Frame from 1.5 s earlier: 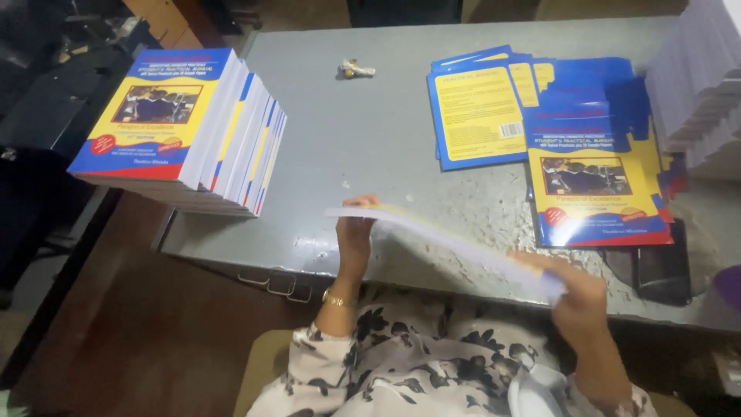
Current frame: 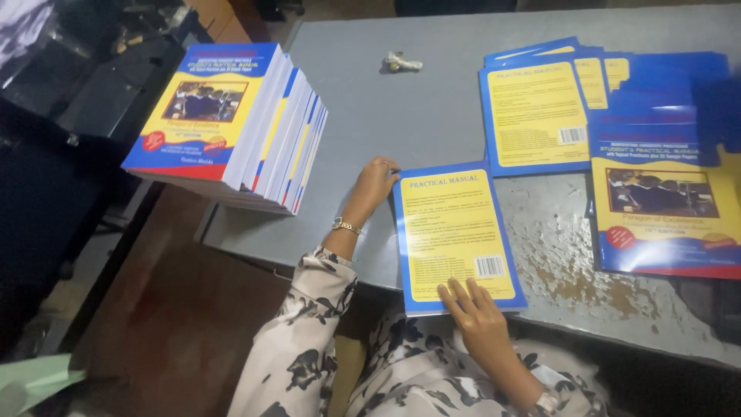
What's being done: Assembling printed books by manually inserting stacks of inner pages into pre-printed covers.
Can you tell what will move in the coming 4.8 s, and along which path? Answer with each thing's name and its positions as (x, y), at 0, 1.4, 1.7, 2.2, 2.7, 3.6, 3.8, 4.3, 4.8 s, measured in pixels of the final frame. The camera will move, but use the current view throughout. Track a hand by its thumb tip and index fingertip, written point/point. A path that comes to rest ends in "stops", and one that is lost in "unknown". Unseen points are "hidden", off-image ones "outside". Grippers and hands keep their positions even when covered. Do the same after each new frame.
white block of inner pages: hidden (446, 236) (446, 236) (446, 236) (446, 236) (443, 237) (438, 246) (475, 283) (525, 278)
blue and yellow back cover with barcode: (454, 239) (581, 223) (576, 230) (600, 236) (636, 179) (533, 117) stops
left hand: (397, 175)/(400, 171) (470, 279)/(465, 247) (471, 280)/(466, 247) (471, 280)/(465, 245) (471, 280)/(465, 246) (412, 294)/(407, 308) (410, 297)/(417, 299) (389, 290)/(375, 260) (433, 266)/(433, 251)
right hand: (469, 313)/(440, 289) (607, 290)/(610, 294) (603, 295)/(613, 292) (624, 304)/(631, 304) (648, 271)/(663, 259) (452, 340)/(422, 280) (454, 299)/(433, 286) (576, 310)/(578, 297) (601, 301)/(610, 287)

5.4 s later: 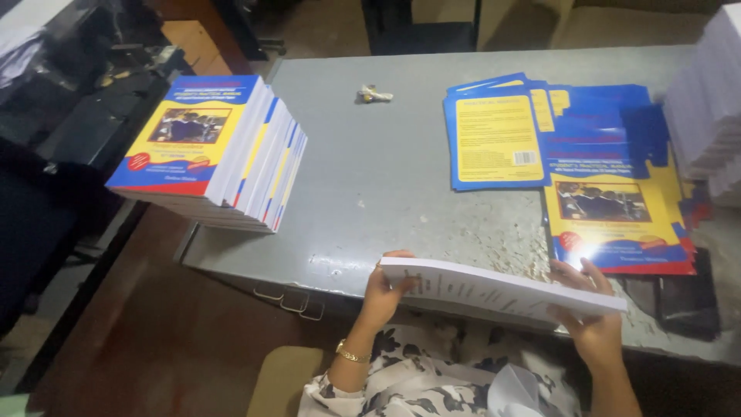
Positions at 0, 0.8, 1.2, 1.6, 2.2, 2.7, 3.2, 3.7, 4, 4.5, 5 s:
white block of inner pages: (500, 291) (493, 288) (684, 186) outside outside outside outside hidden hidden hidden hidden
blue and yellow front cover with photo: (185, 133) (185, 133) (185, 133) (185, 133) (185, 133) (185, 133) (185, 133) (185, 133) (185, 133) (185, 133) (202, 126)
left hand: (419, 276)/(412, 260) (415, 276)/(420, 266) (425, 257)/(430, 249) (436, 265)/(434, 255) (438, 269)/(436, 265) (442, 268)/(440, 269) (446, 268)/(442, 266) (329, 225)/(324, 220) (215, 193)/(201, 180) (217, 194)/(204, 178) (213, 192)/(208, 181)
right hand: (549, 308)/(579, 262) (563, 326)/(551, 298) (716, 264)/(719, 240) outside outside outside outside (482, 285)/(509, 252) stops

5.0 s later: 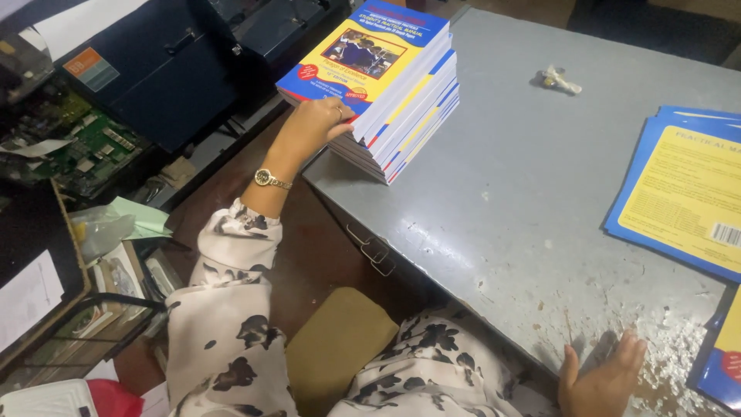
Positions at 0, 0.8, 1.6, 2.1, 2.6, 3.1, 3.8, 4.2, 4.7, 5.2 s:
blue and yellow front cover with photo: (365, 60) (367, 59) (420, 145) (483, 257) (560, 319) (575, 313) stops
left hand: (351, 129)/(350, 117) (368, 132)/(363, 116) (464, 209)/(470, 212) (533, 324)/(532, 321) outside (551, 412)/(566, 390) (545, 407)/(560, 385) (546, 407)/(558, 387) (551, 411)/(561, 384) (555, 416)/(562, 389)
right hand: (572, 347)/(631, 337) (578, 350)/(630, 337) (579, 356)/(624, 340) (625, 380)/(635, 360) (599, 378)/(598, 364) (612, 368)/(614, 353) (614, 414)/(623, 387) outside/(614, 403) outside/(587, 415) outside/(593, 410)

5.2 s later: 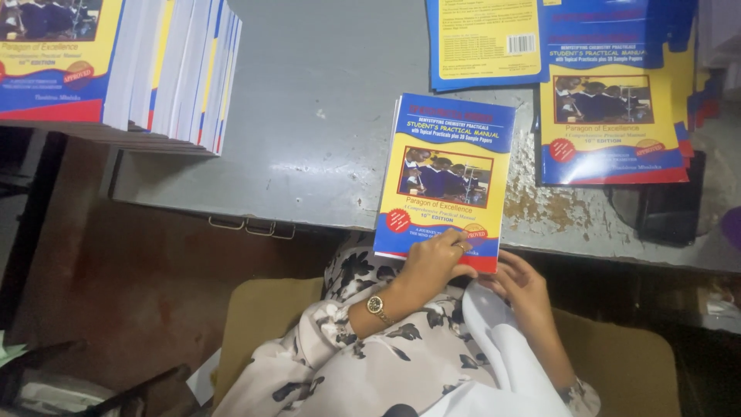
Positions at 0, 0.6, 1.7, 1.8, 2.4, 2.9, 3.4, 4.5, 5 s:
blue and yellow front cover with photo: (447, 181) (445, 181) (344, 151) (340, 155) (334, 175) (320, 185) (279, 217) (610, 121) (610, 121)
white block of inner pages: hidden hidden (451, 188) (451, 188) (451, 188) (451, 188) (451, 188) (446, 189) (475, 222)
left hand: (472, 274)/(468, 250) (463, 244)/(462, 238) (296, 229)/(270, 221) (286, 220)/(252, 198) (296, 134)/(289, 153) (282, 178)/(262, 165) (229, 226)/(220, 204) (388, 248)/(391, 246) (453, 317)/(452, 311)
right hand: (491, 271)/(495, 250) (510, 263)/(517, 250) (399, 157)/(407, 131) (404, 151)/(409, 132) (404, 137)/(406, 110) (400, 137)/(402, 110) (372, 188)/(386, 137) (595, 240)/(562, 261) (503, 277)/(506, 265)

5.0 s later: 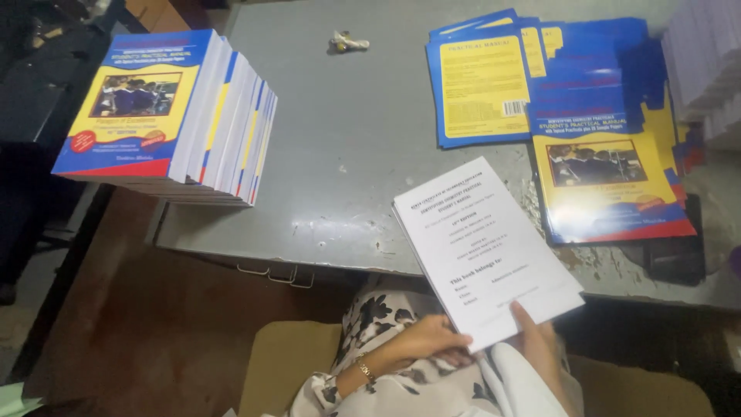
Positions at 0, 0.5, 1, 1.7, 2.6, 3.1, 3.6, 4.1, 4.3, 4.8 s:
white block of inner pages: (486, 255) (471, 231) (376, 264) (372, 251) (369, 239) (421, 234) (401, 266) (388, 266) (373, 249) (371, 232)
blue and yellow back cover with barcode: hidden (456, 210) (423, 223) (426, 232) (426, 230) (491, 212) (426, 221) (428, 228) stops
left hand: (469, 342)/(468, 339) (401, 224)/(450, 234) (376, 160)/(434, 173) (357, 173)/(356, 187) (373, 229)/(391, 235) (437, 274)/(428, 235) (423, 249)/(417, 222) (377, 237)/(394, 233) (381, 242)/(399, 234) (402, 276)/(412, 255)
right hand: (515, 304)/(518, 295) (499, 307)/(491, 274) (455, 305)/(426, 285) (447, 299)/(418, 279) (419, 314)/(420, 273) (514, 262)/(514, 272) (457, 288)/(454, 276) (446, 297)/(448, 288) (439, 305)/(442, 301) (429, 309)/(430, 295)

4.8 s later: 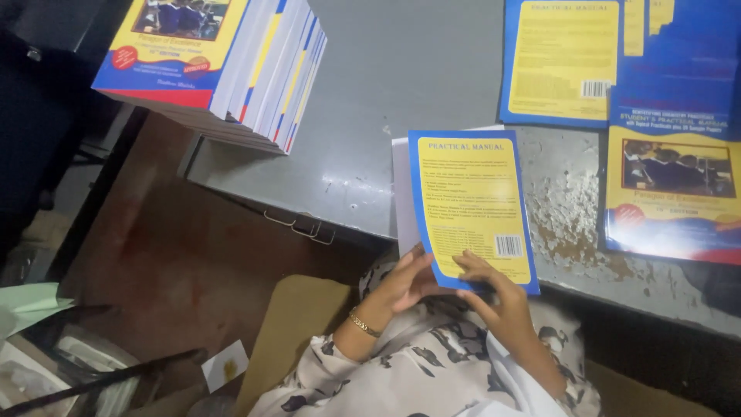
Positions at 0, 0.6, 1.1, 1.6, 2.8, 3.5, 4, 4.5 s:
white block of inner pages: (406, 203) (405, 206) (405, 205) (408, 205) (411, 207) (443, 238) (429, 207) (450, 210)
blue and yellow back cover with barcode: (471, 211) (471, 214) (471, 214) (477, 216) (478, 210) (474, 197) (569, 204) (604, 206)
left hand: (435, 254)/(447, 234) (442, 262)/(448, 240) (440, 263)/(448, 243) (437, 263)/(450, 241) (453, 272)/(452, 243) (439, 255)/(442, 243) (386, 233)/(384, 218) (403, 243)/(394, 223)
right hand: (458, 293)/(462, 279) (446, 298)/(455, 273) (437, 304)/(451, 277) (439, 306)/(456, 276) (453, 288)/(450, 274) (520, 259)/(516, 256) (669, 263)/(646, 268) (653, 277)/(684, 264)

